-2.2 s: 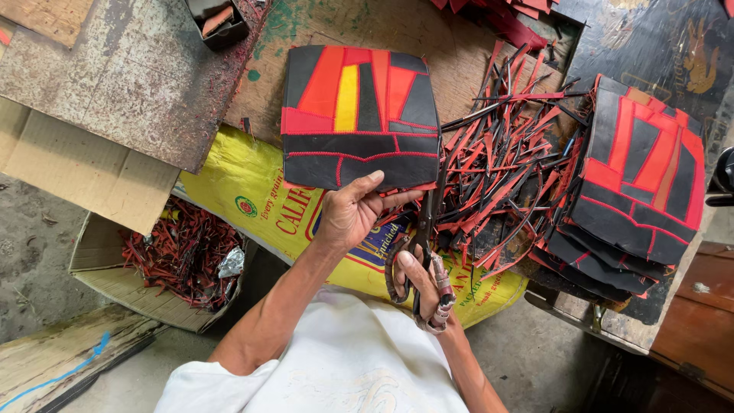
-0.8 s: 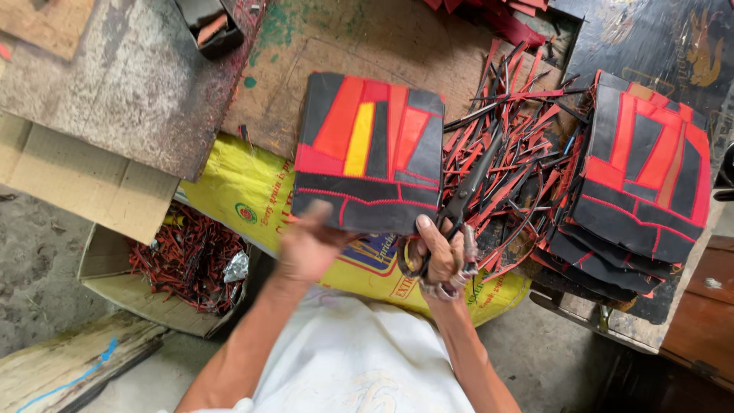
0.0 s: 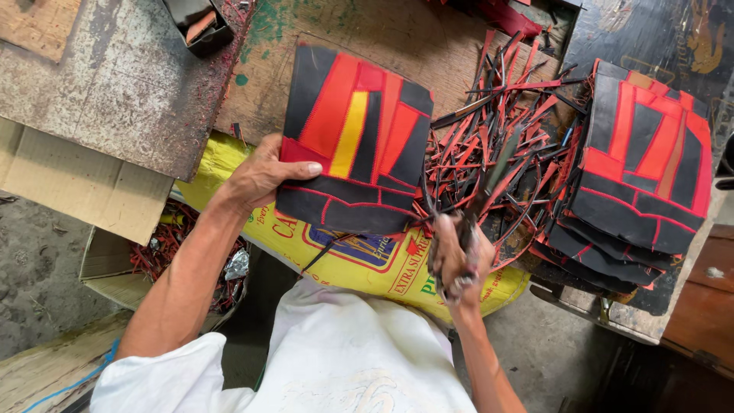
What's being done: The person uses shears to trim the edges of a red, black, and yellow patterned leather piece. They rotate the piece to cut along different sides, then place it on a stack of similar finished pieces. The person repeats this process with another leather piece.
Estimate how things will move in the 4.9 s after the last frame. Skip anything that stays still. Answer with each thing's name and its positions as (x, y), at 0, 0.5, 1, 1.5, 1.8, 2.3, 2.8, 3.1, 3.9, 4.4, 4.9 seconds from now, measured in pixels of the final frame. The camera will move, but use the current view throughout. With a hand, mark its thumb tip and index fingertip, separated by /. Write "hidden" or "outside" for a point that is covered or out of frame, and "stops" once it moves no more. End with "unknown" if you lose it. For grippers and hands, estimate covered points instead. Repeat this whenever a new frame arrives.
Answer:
red, black and yellow patchwork leather piece: (353, 140) (346, 81) (356, 107) (350, 131) (346, 109) (360, 134) (363, 143) (364, 148) (377, 188) (375, 167) (385, 144)
large black shears with wrapped handles: (473, 213) (424, 255) (425, 244) (461, 238) (440, 243) (433, 249) (439, 251) (440, 252) (463, 242) (512, 206) (455, 265)
left hand: (321, 165)/(333, 139) (302, 125)/(307, 89) (318, 142)/(322, 110) (308, 120)/(322, 128) (295, 127)/(302, 82) (299, 150)/(306, 122) (303, 156)/(308, 132) (302, 159)/(308, 136) (312, 182)/(323, 164) (315, 165)/(324, 142) (324, 161)/(327, 135)
right hand: (446, 222)/(442, 233) (407, 280)/(403, 284) (404, 260)/(406, 264) (434, 248)/(438, 273) (421, 263)/(421, 269) (408, 249)/(403, 249) (413, 246)/(411, 243) (415, 235)/(413, 239) (449, 218)/(446, 215) (494, 216)/(478, 228) (423, 263)/(422, 264)

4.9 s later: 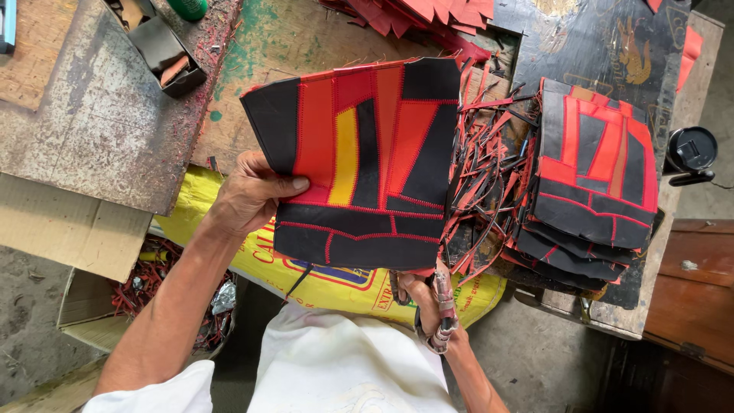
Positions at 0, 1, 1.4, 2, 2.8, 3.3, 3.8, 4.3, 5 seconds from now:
red, black and yellow patchwork leather piece: (358, 165) (358, 187) (357, 192) (365, 208) (360, 141) (338, 138) (339, 133) stops
large black shears with wrapped handles: (436, 275) (444, 257) (443, 256) (448, 253) (458, 182) (455, 236) (423, 252) stops
left hand: (301, 185)/(302, 161) (300, 196)/(305, 172) (301, 199)/(307, 177) (306, 208)/(313, 186) (331, 213)/(376, 196) (379, 167)/(388, 150) (384, 170)/(390, 147) (383, 164)/(394, 146) (385, 166)/(398, 154)
right hand: (405, 277)/(405, 277) (430, 270)/(434, 237) (441, 254)/(441, 223) (447, 247)/(438, 237) (415, 193)/(421, 200) (422, 241)/(422, 251) (399, 256)/(406, 260) (395, 266)/(403, 270) (408, 262)/(407, 274)

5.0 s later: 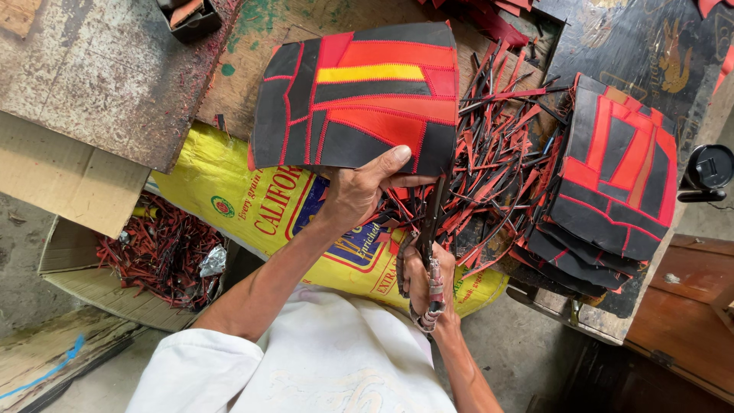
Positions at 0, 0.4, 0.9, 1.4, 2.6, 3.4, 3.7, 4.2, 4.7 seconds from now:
red, black and yellow patchwork leather piece: (358, 101) (349, 127) (325, 133) (341, 140) (333, 155) (337, 135) (344, 142) (357, 169) (360, 174)
large black shears with wrapped handles: (427, 239) (422, 248) (408, 261) (410, 260) (413, 267) (407, 262) (419, 259) (435, 249) (437, 255)
left hand: (403, 148)/(417, 137) (399, 168)/(407, 151) (354, 187)/(365, 184) (360, 202)/(369, 201) (344, 207)/(353, 194) (336, 206)/(354, 202) (345, 212)/(361, 199) (348, 228)/(364, 225) (352, 231)/(366, 222)
right hand: (410, 249)/(407, 261) (403, 258)/(404, 275) (391, 276)/(397, 295) (391, 272)/(394, 283) (396, 292)/(398, 300) (387, 266)/(388, 272) (401, 249)/(400, 252) (417, 238)/(413, 228) (415, 239)/(409, 252)

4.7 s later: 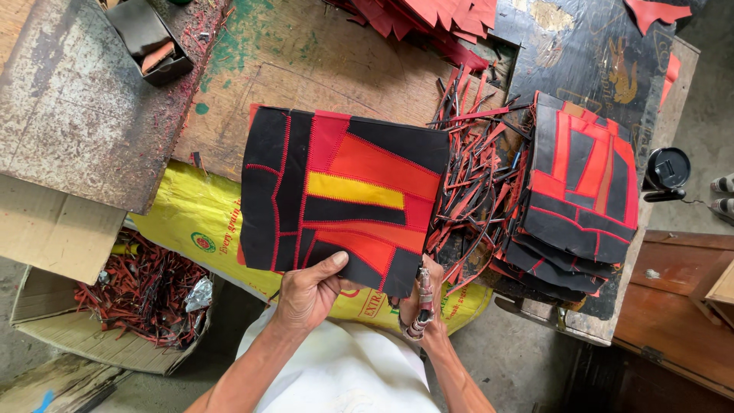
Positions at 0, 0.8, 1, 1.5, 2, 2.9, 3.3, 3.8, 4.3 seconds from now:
red, black and yellow patchwork leather piece: (342, 198) (349, 211) (352, 211) (357, 187) (345, 165) (346, 135) (344, 137) (337, 155) (332, 169)
large black shears with wrapped handles: (423, 272) (433, 269) (434, 269) (508, 192) (449, 194) (410, 262) (408, 266) (397, 283) (395, 290)
left hand: (337, 255)/(350, 245) (338, 263)/(356, 255) (339, 263)/(357, 254) (315, 237)/(325, 194) (345, 226)/(351, 198) (388, 179)/(375, 152) (386, 184)/(375, 158) (358, 225)/(360, 204) (357, 237)/(352, 214)
right hand: (400, 258)/(395, 271) (412, 252)/(408, 247) (418, 244)/(411, 249) (485, 206)/(478, 210) (412, 216)/(407, 220) (385, 271)/(392, 275) (390, 272)/(393, 295) (378, 290)/(378, 303) (379, 307)/(382, 310)

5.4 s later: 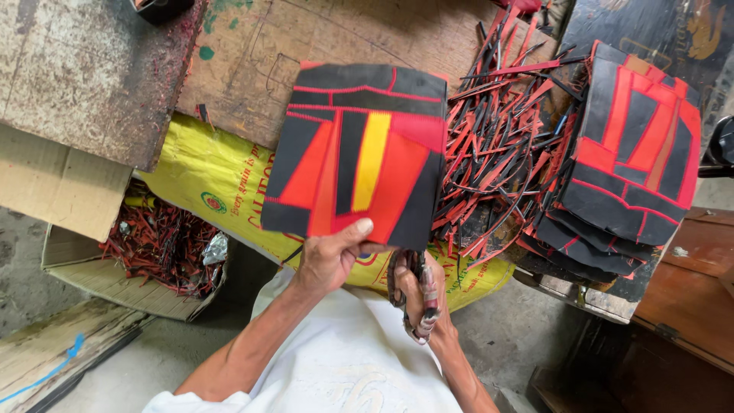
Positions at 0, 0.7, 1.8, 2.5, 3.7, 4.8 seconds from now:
red, black and yellow patchwork leather piece: (358, 155) (361, 157) (379, 186) (381, 190) (363, 108) (344, 78)
large black shears with wrapped handles: (415, 260) (424, 263) (449, 248) (457, 240) (494, 152) (444, 257)
left hand: (364, 221)/(381, 206) (353, 227)/(372, 225) (358, 245)/(371, 228) (356, 245)/(372, 225) (386, 172)/(384, 157) (393, 117)/(385, 89)
right hand: (401, 267)/(402, 273) (407, 258)/(406, 267) (424, 240)/(422, 226) (437, 231)/(429, 243) (440, 172)/(446, 179) (430, 268)/(416, 268)

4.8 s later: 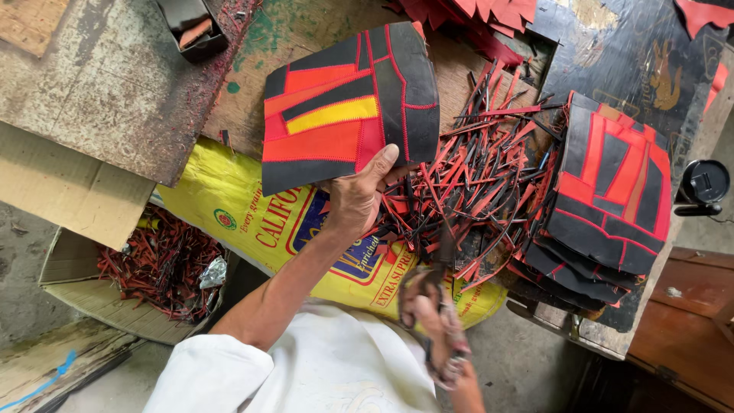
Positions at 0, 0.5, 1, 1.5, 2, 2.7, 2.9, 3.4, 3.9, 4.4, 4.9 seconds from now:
red, black and yellow patchwork leather piece: (351, 111) (359, 128) (355, 127) (357, 128) (358, 132) (359, 133) (360, 136) (341, 135) (350, 149) (352, 149) (346, 152)
large black shears with wrapped handles: (439, 281) (418, 246) (420, 243) (421, 242) (425, 244) (425, 248) (423, 252) (420, 256) stops
left hand: (393, 147)/(387, 123) (395, 178)/(401, 157) (393, 179)/(399, 156) (395, 179)/(401, 158) (396, 184)/(406, 164) (395, 186)/(405, 167) (395, 190)/(401, 173) (389, 202)/(416, 203) (391, 211)/(416, 207) (388, 210)/(419, 206) (383, 212)/(400, 202)
right hand: (425, 291)/(412, 291) (395, 253)/(396, 255) (394, 250)/(406, 253) (393, 245)/(405, 251) (410, 258)/(406, 262) (409, 259)/(407, 270) (407, 261)/(404, 274) (405, 266)/(405, 275) (411, 268)/(410, 273) (411, 269)/(409, 280) (407, 274)/(404, 284)

